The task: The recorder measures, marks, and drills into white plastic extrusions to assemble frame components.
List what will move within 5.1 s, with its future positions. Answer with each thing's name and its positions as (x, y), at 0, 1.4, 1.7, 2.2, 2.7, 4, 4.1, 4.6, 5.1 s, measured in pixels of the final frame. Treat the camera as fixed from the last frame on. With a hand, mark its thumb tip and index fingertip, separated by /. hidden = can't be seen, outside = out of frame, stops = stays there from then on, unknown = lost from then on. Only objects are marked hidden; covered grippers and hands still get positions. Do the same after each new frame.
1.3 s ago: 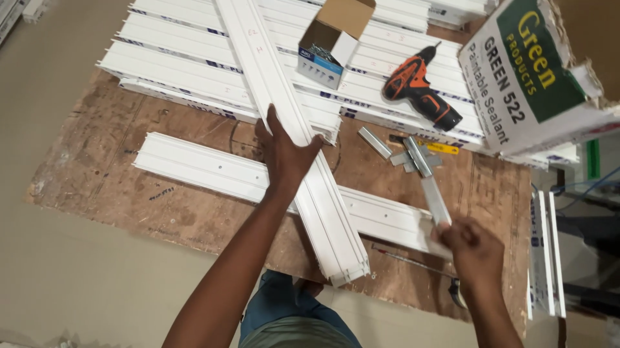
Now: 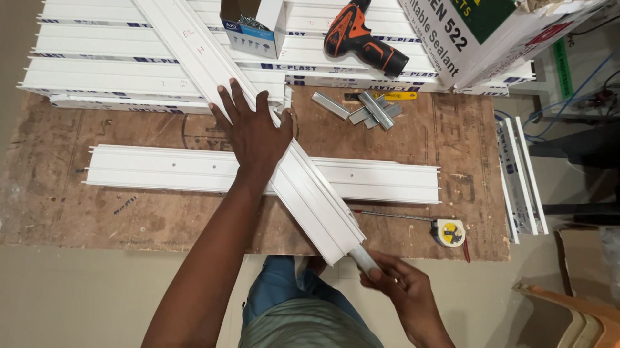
long white plastic extrusion with red marks: (242, 124) (244, 120) (245, 123) (246, 122) (247, 125) (259, 118) (259, 118) (253, 117) (254, 117)
white and yellow tape measure: (449, 232) (449, 232) (449, 232) (449, 232) (437, 233) (451, 346) (452, 347) (444, 344) (423, 325)
left hand: (287, 113)/(262, 93) (280, 108)/(262, 97) (279, 107)/(262, 95) (279, 107)/(264, 94) (278, 106)/(264, 95) stops
right hand: (373, 273)/(371, 258) (356, 241)/(356, 231) (354, 239)/(355, 232) (401, 232)/(408, 220) (430, 227)/(433, 216) (425, 325)/(431, 319) (425, 327)/(430, 319) (418, 325)/(423, 315) (401, 307)/(407, 300)

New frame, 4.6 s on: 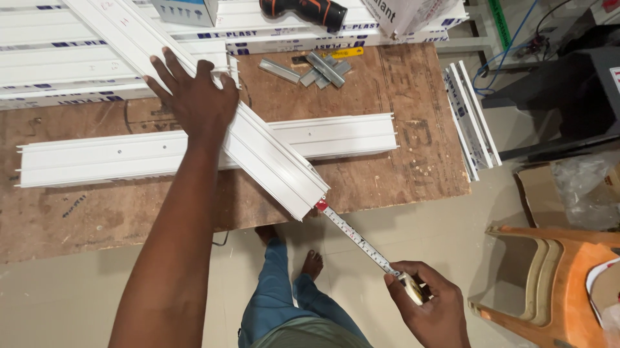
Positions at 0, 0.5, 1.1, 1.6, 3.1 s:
white and yellow tape measure: (412, 287) (392, 272) (364, 253) (334, 229) (366, 249)
right hand: (390, 278)/(394, 269) (371, 264)/(377, 257) (348, 246)/(353, 239) (322, 223)/(328, 217) (352, 241)/(355, 236)

